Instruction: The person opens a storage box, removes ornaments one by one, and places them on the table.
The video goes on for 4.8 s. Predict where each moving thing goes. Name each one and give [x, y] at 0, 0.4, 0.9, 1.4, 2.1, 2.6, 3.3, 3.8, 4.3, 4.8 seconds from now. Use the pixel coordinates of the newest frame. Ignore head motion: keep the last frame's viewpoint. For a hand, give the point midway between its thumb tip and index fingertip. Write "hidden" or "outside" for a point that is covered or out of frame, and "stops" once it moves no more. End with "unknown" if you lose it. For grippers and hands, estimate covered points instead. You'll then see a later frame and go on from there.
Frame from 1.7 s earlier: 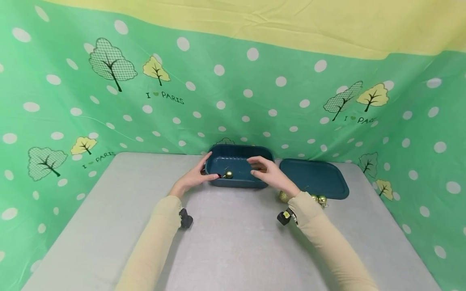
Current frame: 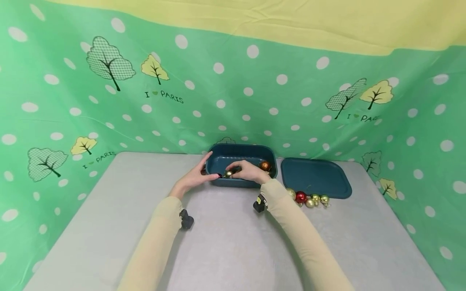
small shiny gold ornament: [229, 174] [229, 174] [230, 166] [234, 164] [252, 172] [268, 184] [290, 194] [299, 200] [298, 207] [296, 209]
right hand: [225, 174] [227, 175] [227, 167] [230, 164] [250, 172] [267, 184] [288, 194] [298, 200] [298, 206] [296, 207]

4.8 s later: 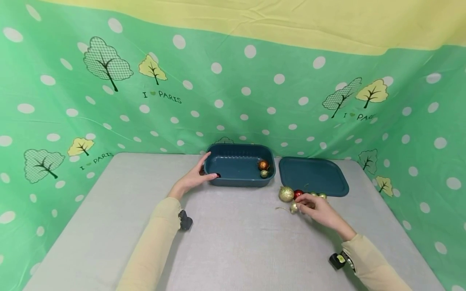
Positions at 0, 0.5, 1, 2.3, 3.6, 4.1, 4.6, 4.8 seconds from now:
orange ornament: [263, 165] [263, 165] [263, 165] [262, 164] [251, 166] [245, 166] [243, 164] [244, 162]
right hand: [295, 206] [297, 204] [286, 197] [261, 164] [246, 163] [240, 167] [239, 164] [239, 162]

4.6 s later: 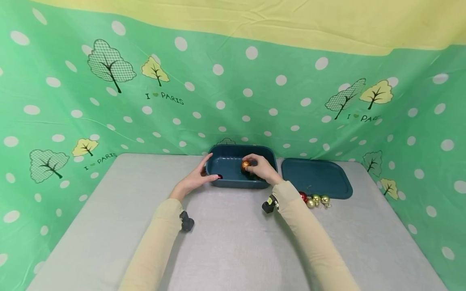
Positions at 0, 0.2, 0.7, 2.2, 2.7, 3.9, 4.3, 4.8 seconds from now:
orange ornament: [245, 165] [246, 163] [249, 164] [284, 183] [297, 192] [305, 211] stops
right hand: [241, 165] [241, 163] [245, 163] [282, 183] [296, 192] [303, 212] [306, 208] [297, 199]

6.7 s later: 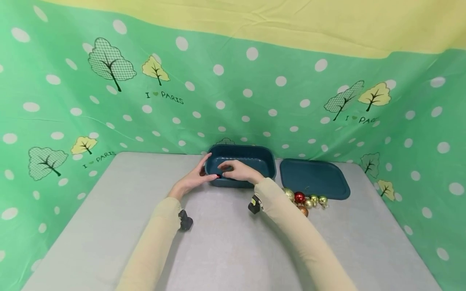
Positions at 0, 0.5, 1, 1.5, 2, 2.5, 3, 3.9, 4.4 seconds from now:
small red ornament: [218, 176] [218, 176] [217, 174] [217, 171] [231, 168] [248, 172] [263, 172] [289, 186] [302, 191]
right hand: [217, 172] [212, 174] [211, 177] [212, 171] [226, 168] [243, 170] [258, 171] [285, 186] [299, 192]

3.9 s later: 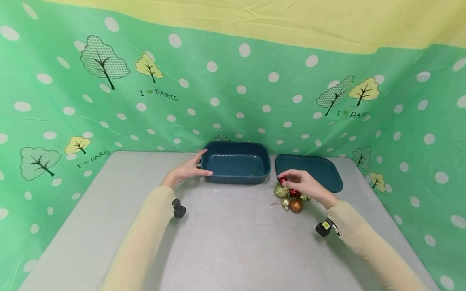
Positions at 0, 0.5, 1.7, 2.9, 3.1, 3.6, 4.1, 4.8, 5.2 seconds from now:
small red ornament: [283, 180] [296, 185] [308, 200] [305, 204] stops
right hand: [280, 181] [293, 186] [305, 201] [306, 195] [300, 191] [284, 183] [272, 173] [250, 163] [242, 166]

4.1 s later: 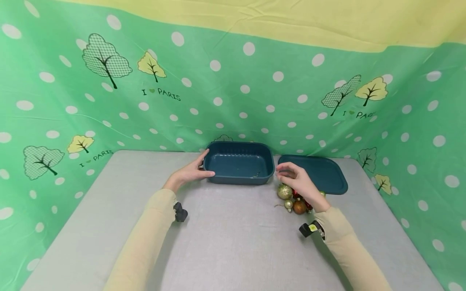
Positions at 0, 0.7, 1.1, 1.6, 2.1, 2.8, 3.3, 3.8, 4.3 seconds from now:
small glittery gold ornament: hidden hidden hidden hidden [243, 175] [250, 170] [265, 171] [281, 172] [297, 177]
right hand: [275, 174] [254, 164] [245, 166] [239, 173] [237, 174] [243, 169] [258, 170] [274, 174] [291, 177]

